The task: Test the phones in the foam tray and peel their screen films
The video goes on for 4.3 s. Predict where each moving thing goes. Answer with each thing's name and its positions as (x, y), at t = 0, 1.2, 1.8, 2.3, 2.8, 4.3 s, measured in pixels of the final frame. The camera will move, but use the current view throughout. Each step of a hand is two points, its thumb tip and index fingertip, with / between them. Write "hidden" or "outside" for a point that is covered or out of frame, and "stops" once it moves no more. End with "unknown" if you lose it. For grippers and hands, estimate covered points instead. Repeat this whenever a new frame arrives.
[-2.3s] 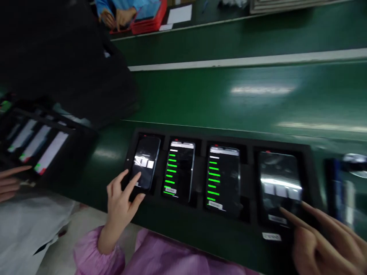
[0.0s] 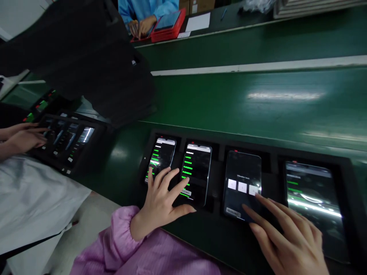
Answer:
left hand: (195, 208)/(188, 180) (195, 209)/(191, 184) (191, 206)/(190, 187) (193, 206)/(190, 185) (173, 156)/(167, 142) (160, 157)/(159, 148)
right hand: (253, 221)/(245, 207) (239, 207)/(236, 190) outside/(332, 221) (345, 240)/(326, 214) (318, 195)/(312, 172) unknown

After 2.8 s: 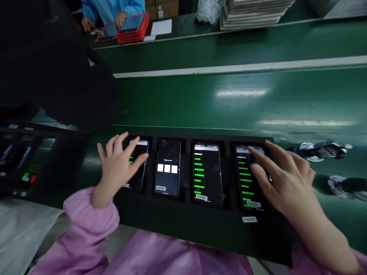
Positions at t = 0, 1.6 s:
left hand: (145, 157)/(139, 144) (134, 160)/(133, 151)

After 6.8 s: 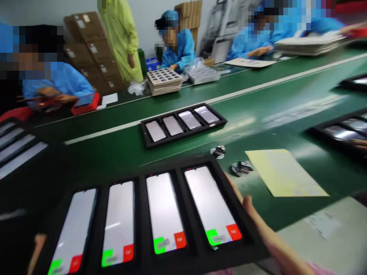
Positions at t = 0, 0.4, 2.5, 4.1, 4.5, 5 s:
black foam tray of four phones with white pass/fail screens: (146, 220) (138, 216) stops
clear screen film with barcode sticker: (165, 212) (155, 206) (155, 206) hidden (148, 199) (148, 163)
right hand: (242, 197)/(225, 173) (202, 165)/(195, 158) (192, 163)/(194, 164) unknown

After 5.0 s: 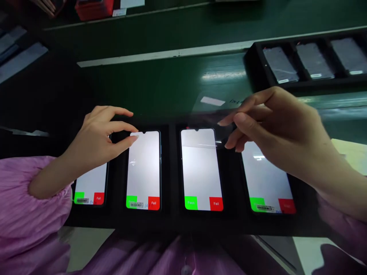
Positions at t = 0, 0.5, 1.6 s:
clear screen film with barcode sticker: (217, 115) (207, 142) (200, 141)
left hand: (134, 133)/(137, 136) (130, 138)/(134, 142) (118, 146)/(127, 146)
right hand: (230, 115)/(243, 116) (215, 151)/(214, 123) (225, 138)/(211, 116)

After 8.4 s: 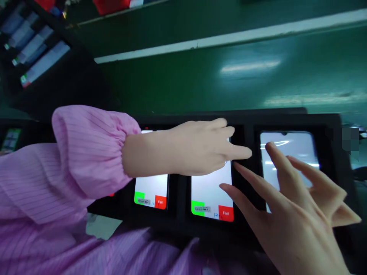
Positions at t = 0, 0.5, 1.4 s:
left hand: (218, 147)/(230, 158) (143, 134)/(148, 128) (147, 133)/(147, 132)
right hand: (235, 184)/(240, 170) (229, 182)/(226, 164) (206, 157)/(225, 168)

